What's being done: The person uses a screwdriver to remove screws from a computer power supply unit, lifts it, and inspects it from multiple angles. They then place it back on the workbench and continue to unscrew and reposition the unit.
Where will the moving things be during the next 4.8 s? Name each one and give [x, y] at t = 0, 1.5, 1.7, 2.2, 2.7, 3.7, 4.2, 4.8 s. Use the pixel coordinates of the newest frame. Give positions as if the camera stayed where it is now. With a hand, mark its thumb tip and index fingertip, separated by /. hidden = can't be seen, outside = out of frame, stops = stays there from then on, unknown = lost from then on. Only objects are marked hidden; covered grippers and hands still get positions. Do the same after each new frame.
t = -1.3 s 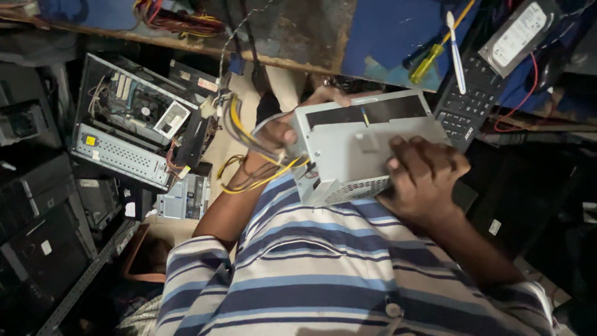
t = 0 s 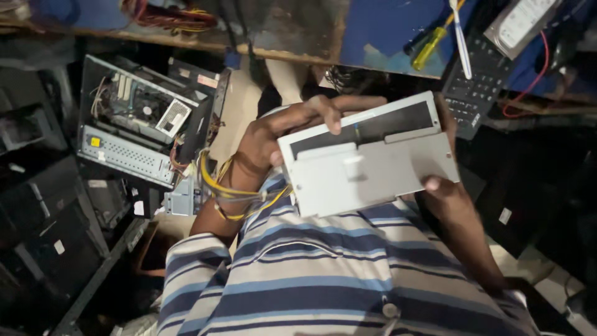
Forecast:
grey metal power supply unit: [368, 157] [368, 51] [385, 63] [412, 51] [401, 55] [368, 70] [269, 99] [385, 66]
left hand: [273, 158]/[332, 135] [277, 33]/outside [302, 5]/outside [293, 5]/outside [309, 12]/outside [252, 3]/outside [254, 24]/outside outside
right hand: [431, 184]/[420, 148] [592, 116]/outside [476, 76]/outside [512, 62]/outside [459, 76]/outside [582, 154]/outside outside/[542, 6] [417, 76]/outside

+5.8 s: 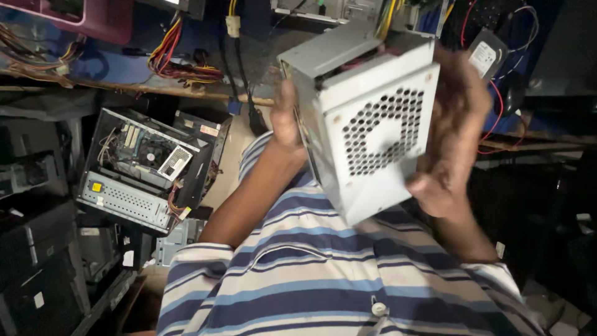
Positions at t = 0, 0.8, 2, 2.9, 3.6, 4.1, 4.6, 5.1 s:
grey metal power supply unit: [359, 121] [387, 165] [353, 185] [386, 160] [356, 188] [363, 171] [354, 177] [382, 160]
left hand: [283, 91]/[339, 65] [321, 229]/[369, 83] [324, 161]/[363, 96] [344, 155]/[355, 127] [324, 158]/[337, 123] [311, 215]/[332, 112] [299, 111]/[319, 118] [317, 188]/[356, 90]
right hand: [403, 177]/[461, 70] [372, 244]/[456, 127] [361, 257]/[435, 179] [372, 213]/[392, 214] [354, 241]/[431, 162] [373, 210]/[439, 140] [398, 232]/[475, 157] [401, 228]/[469, 129]

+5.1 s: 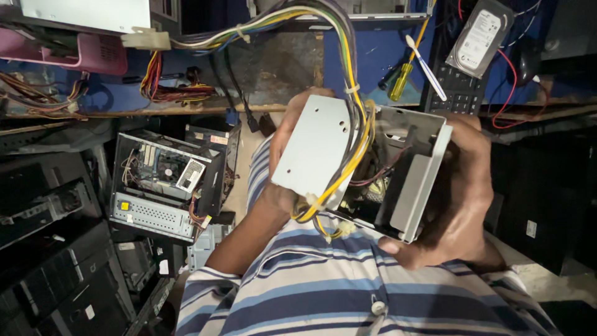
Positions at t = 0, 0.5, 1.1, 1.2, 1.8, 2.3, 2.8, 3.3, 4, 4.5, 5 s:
grey metal power supply unit: [354, 166] [360, 153] [356, 150] [355, 150] [360, 147] [367, 150] [358, 148] [355, 146] [313, 110] [316, 94] [349, 114]
left hand: [287, 206]/[325, 95] [317, 194]/[338, 90] [306, 170]/[330, 79] [301, 171]/[333, 80] [293, 161]/[314, 68] [336, 135]/[334, 87] [307, 129]/[332, 86] [304, 108]/[332, 91] [251, 53]/[272, 43] [217, 59]/[247, 32] [271, 105]/[260, 77]
right hand: [383, 234]/[441, 123] [378, 216]/[425, 107] [370, 191]/[400, 89] [374, 190]/[402, 86] [381, 173]/[410, 65] [389, 153]/[404, 69] [373, 151]/[389, 64] [366, 155]/[394, 68] [402, 168]/[376, 103] [338, 150]/[412, 108] [468, 94]/[397, 93]

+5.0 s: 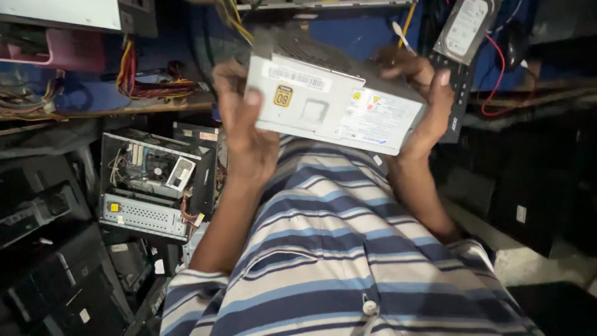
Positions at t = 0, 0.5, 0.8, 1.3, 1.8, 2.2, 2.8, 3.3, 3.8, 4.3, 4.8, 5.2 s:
grey metal power supply unit: [334, 98] [331, 124] [321, 121] [312, 94] [311, 66] stops
long yellow screwdriver: [405, 32] [405, 32] [405, 32] [405, 32] [405, 32] [405, 32] [405, 32] [405, 32] [405, 32] [405, 32] [410, 40] [498, 33]
left hand: [254, 92]/[243, 64] [250, 81]/[270, 103] [253, 95]/[259, 91] [263, 61]/[265, 61] [285, 78]/[274, 65] [284, 80]/[272, 68] [283, 84]/[270, 70] [266, 89]/[254, 79] [330, 119]/[338, 107] [322, 114]/[322, 108] [303, 111]/[302, 108] [293, 99]/[294, 93]
right hand: [458, 75]/[386, 77] [434, 61]/[368, 85] [409, 63]/[372, 68] [338, 73]/[335, 77] [371, 65]/[375, 66] [366, 78]/[387, 80] [384, 70]/[390, 63] [374, 68]/[377, 63] [338, 109]/[335, 106] [379, 86]/[376, 79] [407, 66]/[419, 63] [524, 47]/[510, 51]

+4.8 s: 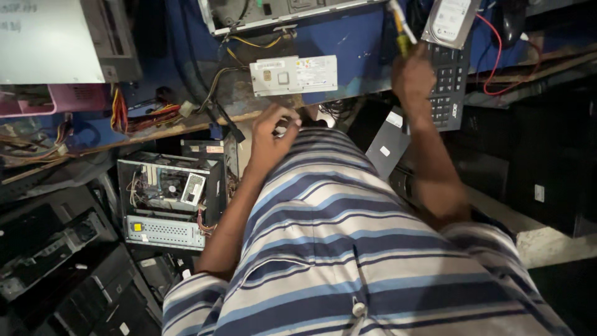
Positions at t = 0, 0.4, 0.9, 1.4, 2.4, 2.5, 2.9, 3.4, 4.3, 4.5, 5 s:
long yellow screwdriver: [400, 33] [486, 15] [515, 38] [423, 113] [410, 115] [411, 115] [411, 116] [415, 101] [477, 100] [467, 94] [460, 91]
small metal screw: hidden hidden hidden [272, 105] [273, 108] [273, 108] [274, 110] [270, 106] [347, 73] [351, 64] [343, 65]
left hand: [295, 123]/[293, 120] [285, 111]/[286, 105] [277, 110]/[275, 103] [267, 108]/[266, 101] [270, 111]/[269, 104] [270, 111]/[268, 104] [273, 113]/[271, 107] [269, 110]/[268, 101] [321, 91]/[326, 44] [321, 90]/[324, 49] [321, 93]/[327, 53]
right hand: [402, 58]/[414, 54] [519, 25]/[505, 31] [593, 118]/[570, 86] [555, 121]/[542, 123] [528, 107]/[513, 118] [530, 108]/[513, 114] [527, 106]/[514, 112] [515, 96]/[526, 86] [591, 144]/[565, 136] [567, 129]/[550, 122] [526, 113]/[551, 102]

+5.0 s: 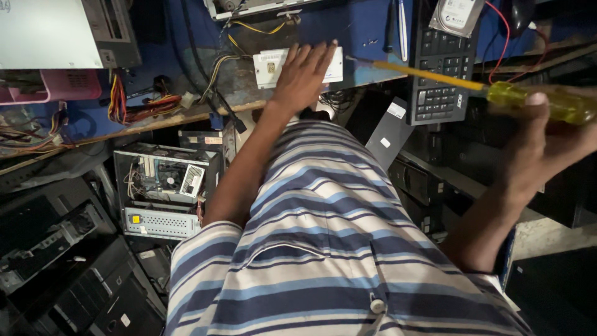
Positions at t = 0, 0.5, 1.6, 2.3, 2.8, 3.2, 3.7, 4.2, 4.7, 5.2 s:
long yellow screwdriver: [471, 85] [468, 90] [438, 65] [405, 27] [408, 33] [411, 40] [398, 35] [406, 24] [400, 56] [423, 22]
right hand: [538, 106]/[565, 95] [529, 105]/[549, 100] [474, 75]/[510, 47] outside/[441, 16] outside/[427, 27] outside/[426, 27] [433, 17]/[417, 14] outside [456, 43]/[420, 69] [558, 13]/outside

